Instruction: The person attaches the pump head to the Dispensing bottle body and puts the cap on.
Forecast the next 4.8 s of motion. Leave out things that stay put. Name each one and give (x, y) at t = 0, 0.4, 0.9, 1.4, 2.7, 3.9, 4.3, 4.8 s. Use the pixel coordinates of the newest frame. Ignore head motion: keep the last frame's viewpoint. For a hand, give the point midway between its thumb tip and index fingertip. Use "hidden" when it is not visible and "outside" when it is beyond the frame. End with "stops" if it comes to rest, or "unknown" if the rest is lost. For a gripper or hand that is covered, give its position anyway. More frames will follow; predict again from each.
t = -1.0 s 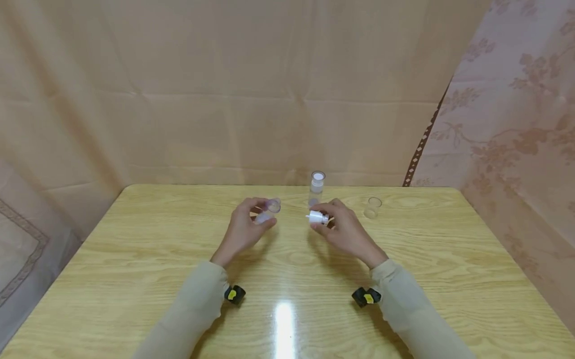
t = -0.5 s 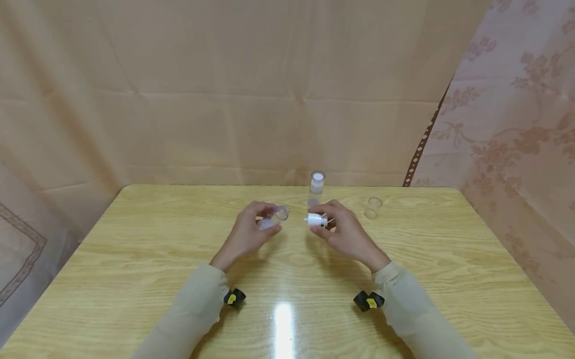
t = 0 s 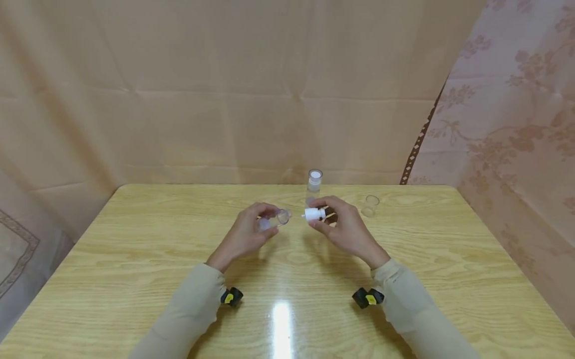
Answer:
clear dispensing bottle body: (274, 220) (276, 221) (280, 224) (281, 226) stops
white pump head: (314, 213) (314, 212) (311, 214) (308, 218) (306, 222) stops
left hand: (279, 221) (281, 222) (286, 225) (288, 227) stops
right hand: (311, 215) (312, 212) (309, 215) (307, 219) stops

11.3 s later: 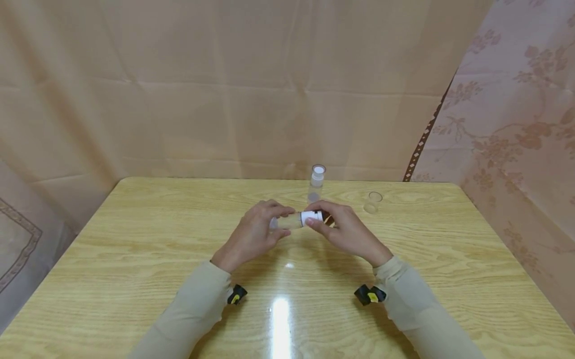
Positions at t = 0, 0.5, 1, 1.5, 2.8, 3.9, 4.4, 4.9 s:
white pump head: (312, 216) (303, 212) stops
clear plastic cap: (374, 201) (374, 201) (374, 201) (375, 200) (378, 197) (339, 203) (330, 205) (325, 207)
right hand: (305, 218) (320, 208) (356, 193) (369, 196) (371, 195) (340, 200) (330, 204) (326, 205)

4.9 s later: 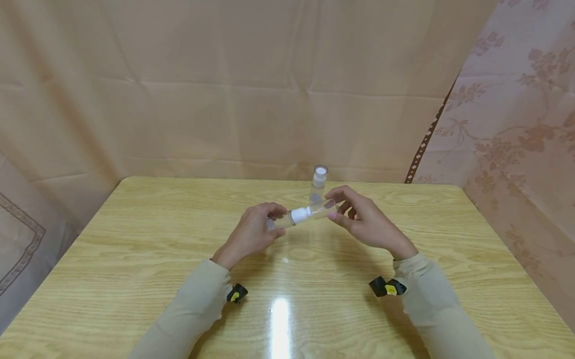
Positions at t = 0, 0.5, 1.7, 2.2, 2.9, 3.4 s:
white pump head: (301, 214) (302, 215) (310, 217) (311, 216) (310, 218) (294, 201)
clear plastic cap: (327, 207) (321, 210) (313, 216) (314, 216) (313, 218) (296, 199)
right hand: (328, 206) (324, 209) (315, 216) (315, 215) (314, 218) (317, 214)

